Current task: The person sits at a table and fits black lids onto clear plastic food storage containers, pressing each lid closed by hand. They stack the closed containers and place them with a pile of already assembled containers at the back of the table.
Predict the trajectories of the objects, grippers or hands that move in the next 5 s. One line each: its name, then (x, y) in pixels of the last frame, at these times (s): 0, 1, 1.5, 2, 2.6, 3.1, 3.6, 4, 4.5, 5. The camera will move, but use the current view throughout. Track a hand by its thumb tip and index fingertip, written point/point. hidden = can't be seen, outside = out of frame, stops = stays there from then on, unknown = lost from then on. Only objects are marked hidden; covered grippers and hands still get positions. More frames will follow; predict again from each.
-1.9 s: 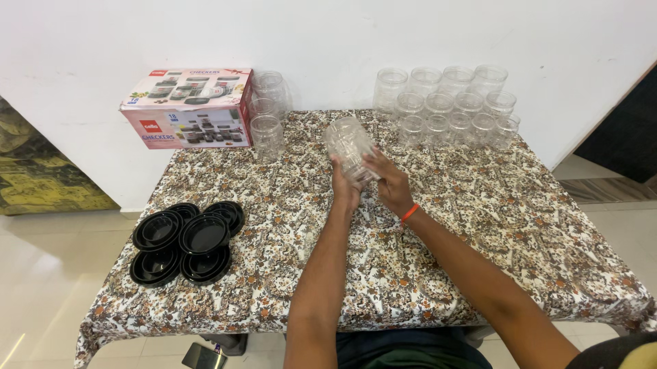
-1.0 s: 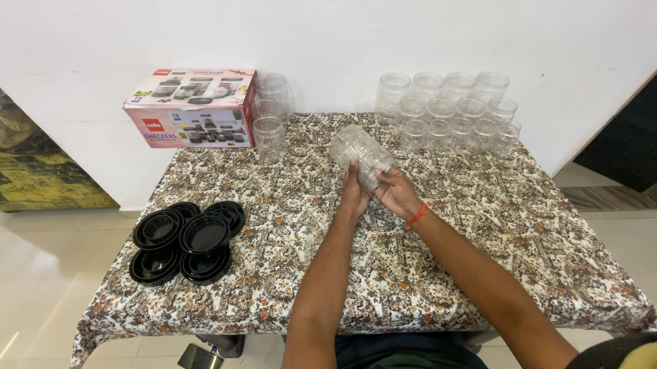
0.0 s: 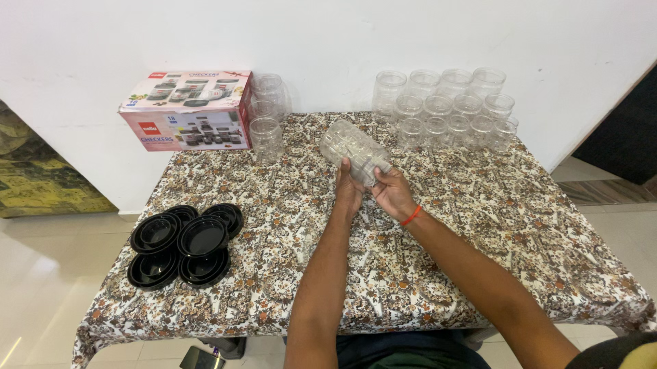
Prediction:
large clear plastic jar: (355, 153) (352, 150) (351, 157) (353, 153) (351, 157) (358, 145) (368, 146) (366, 157) (371, 160) (381, 150)
small grey wiping cloth: (373, 171) (369, 172) (365, 179) (371, 172) (364, 178) (375, 163) (363, 186) (368, 174) (370, 164) (376, 158)
left hand: (343, 161)/(348, 157) (344, 166)/(349, 153) (346, 163)/(342, 154) (348, 165)/(347, 152) (347, 163)/(337, 154) (347, 160)/(333, 152) (361, 163)/(362, 154) (357, 164)/(361, 161) (363, 167)/(372, 164) (360, 166)/(367, 160)
right hand: (376, 167)/(368, 161) (375, 170)/(369, 162) (369, 175)/(362, 170) (377, 170)/(370, 161) (370, 179)/(363, 172) (383, 159)/(378, 152) (367, 186)/(359, 180) (373, 192)/(358, 181) (373, 207)/(361, 178) (376, 186)/(373, 153)

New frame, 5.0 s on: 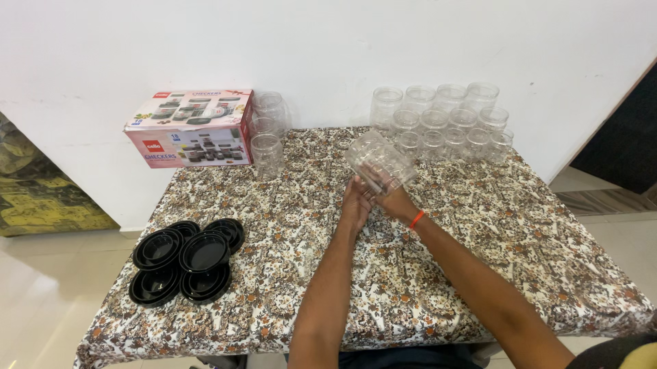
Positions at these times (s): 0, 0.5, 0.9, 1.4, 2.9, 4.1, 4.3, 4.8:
large clear plastic jar: (379, 163) (366, 177) (374, 179) (374, 181) (361, 172) (365, 171) (345, 171) (349, 178)
small grey wiping cloth: (374, 171) (363, 185) (372, 180) (372, 182) (376, 148) (365, 189) (390, 169) (377, 175)
left hand: (359, 179)/(365, 173) (355, 183)/(364, 175) (364, 181)/(362, 172) (355, 177)/(364, 173) (385, 183)/(337, 153) (379, 181)/(343, 155) (341, 165)/(319, 165) (331, 166)/(333, 178)
right hand: (374, 199)/(371, 166) (362, 211)/(356, 178) (373, 215)/(358, 186) (381, 213)/(358, 182) (379, 156)/(371, 140) (385, 191)/(363, 188) (403, 172)/(392, 161) (388, 181)/(376, 172)

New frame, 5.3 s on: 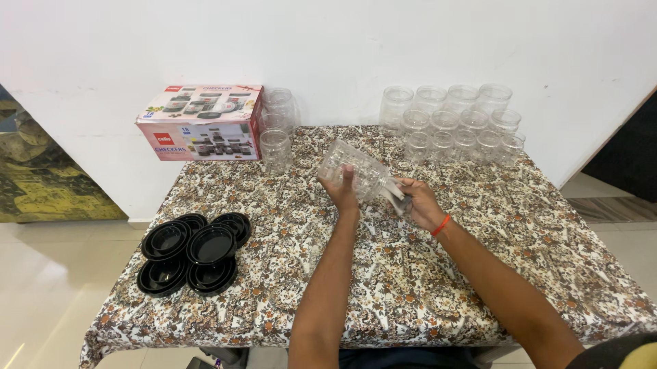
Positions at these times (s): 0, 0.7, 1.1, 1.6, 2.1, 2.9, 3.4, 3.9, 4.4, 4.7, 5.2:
large clear plastic jar: (355, 171) (366, 126) (357, 113) (361, 118) (366, 115) stops
medium clear plastic jar: (275, 151) (275, 151) (275, 151) (275, 151) (275, 151) (324, 190) (357, 242) (398, 185) (377, 192) (367, 188) (373, 193)
small grey wiping cloth: (397, 197) hidden hidden hidden (388, 202) (406, 244) (431, 254) (423, 183) (405, 197) (395, 205) (398, 201)
left hand: (350, 166)/(320, 164) (356, 189)/(350, 191) (356, 194)/(348, 196) (356, 202)/(348, 199) (341, 178)/(339, 181) (321, 208)/(315, 204) (346, 263)/(336, 253) (391, 197)/(360, 173) (369, 194)/(350, 187) (361, 190)/(348, 182) (358, 188)/(348, 179)
right hand: (399, 185)/(388, 183) (380, 124)/(383, 127) (372, 105)/(371, 108) (378, 107)/(375, 109) (389, 200)/(380, 199) (414, 245)/(402, 239) (440, 249)/(430, 241) (424, 188)/(421, 175) (407, 200)/(403, 187) (398, 202)/(392, 191) (398, 201)/(392, 189)

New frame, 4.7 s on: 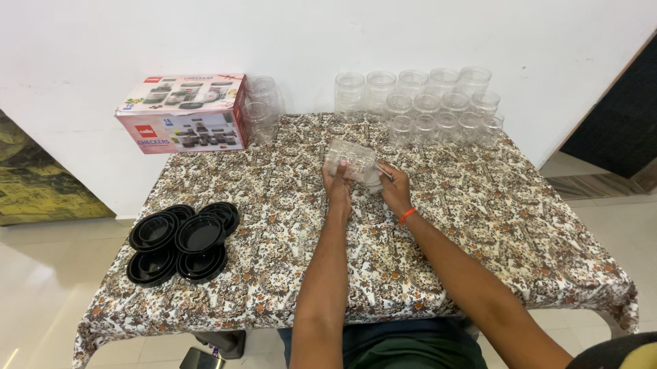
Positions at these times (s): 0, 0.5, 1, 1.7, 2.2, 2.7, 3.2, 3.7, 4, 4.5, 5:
medium clear plastic jar: (350, 162) (355, 165) (349, 169) (339, 167) (357, 171) (362, 171) (355, 169) (347, 168) stops
small grey wiping cloth: (377, 176) (380, 173) (355, 159) (343, 157) (361, 152) (378, 160) (359, 158) (350, 157) (354, 149) (352, 147) (360, 154)
left hand: (343, 163)/(332, 158) (341, 160)/(331, 154) (334, 163)/(330, 156) (329, 165)/(324, 159) (351, 163)/(348, 154) (344, 163)/(349, 154) (341, 160)/(346, 152) (333, 163)/(332, 154) (332, 161)/(333, 151) (335, 163)/(334, 152) (330, 161)/(326, 155)
right hand: (380, 173)/(374, 163) (380, 173)/(374, 161) (367, 183)/(355, 169) (359, 182)/(342, 174) (369, 167)/(361, 159) (380, 164)/(375, 152) (362, 175)/(347, 167) (342, 194)/(343, 162) (347, 186)/(355, 153) (341, 187)/(349, 150) (354, 178)/(362, 153)

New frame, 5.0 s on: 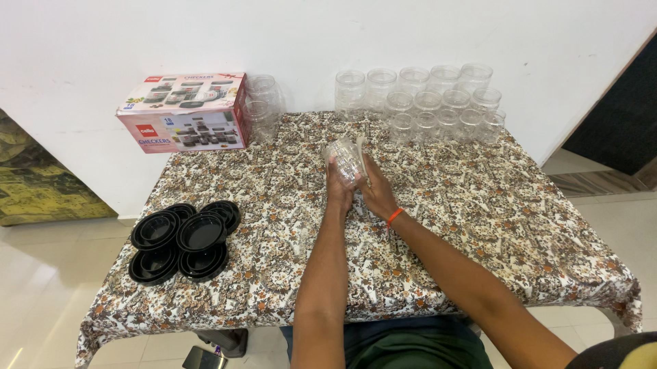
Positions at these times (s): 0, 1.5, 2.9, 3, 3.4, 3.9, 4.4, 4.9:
medium clear plastic jar: (346, 164) (350, 162) (345, 160) (351, 159) (370, 162) (383, 168) (371, 158) (375, 162)
small grey wiping cloth: (361, 152) (373, 146) (371, 148) (372, 158) (384, 161) (397, 164) (399, 147) (396, 152)
left hand: (332, 159)/(327, 154) (353, 164)/(342, 157) (353, 162)/(339, 156) (359, 162)/(342, 155) (391, 178)/(351, 148) (393, 187)/(361, 151) (380, 175)/(350, 151) (383, 183)/(360, 151)
right hand: (356, 175)/(363, 151) (373, 162)/(377, 145) (356, 173)/(373, 147) (363, 165)/(368, 161) (397, 158)/(375, 156) (405, 152)/(398, 153) (399, 147)/(394, 145) (395, 167)/(394, 144)

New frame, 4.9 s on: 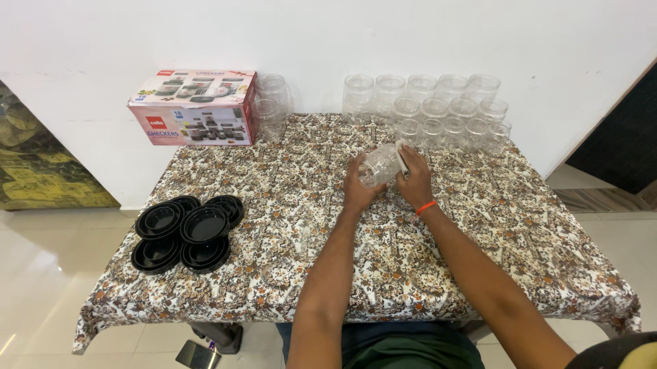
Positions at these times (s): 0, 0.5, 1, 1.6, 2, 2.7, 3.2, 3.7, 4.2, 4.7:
medium clear plastic jar: (381, 165) (380, 165) (379, 166) (375, 168) (362, 161) (387, 166) (371, 167) (372, 167) (378, 165) (379, 164)
small grey wiping cloth: (402, 157) (395, 161) (394, 163) (383, 164) (373, 180) (378, 172) (382, 164) (387, 163) (400, 157) (404, 151)
left hand: (388, 187)/(366, 154) (390, 184)/(362, 155) (388, 184)/(362, 154) (386, 185)/(360, 158) (363, 174)/(323, 155) (386, 183)/(356, 148) (380, 177)/(357, 153) (383, 181)/(361, 159) (385, 183)/(362, 154) (386, 186)/(366, 153)
right hand: (401, 171)/(401, 148) (397, 175)/(392, 157) (395, 178)/(392, 157) (393, 176)/(381, 161) (381, 186)/(364, 175) (383, 182)/(371, 164) (391, 173)/(377, 161) (392, 174)/(383, 160) (404, 170)/(393, 153) (408, 169)/(400, 150)

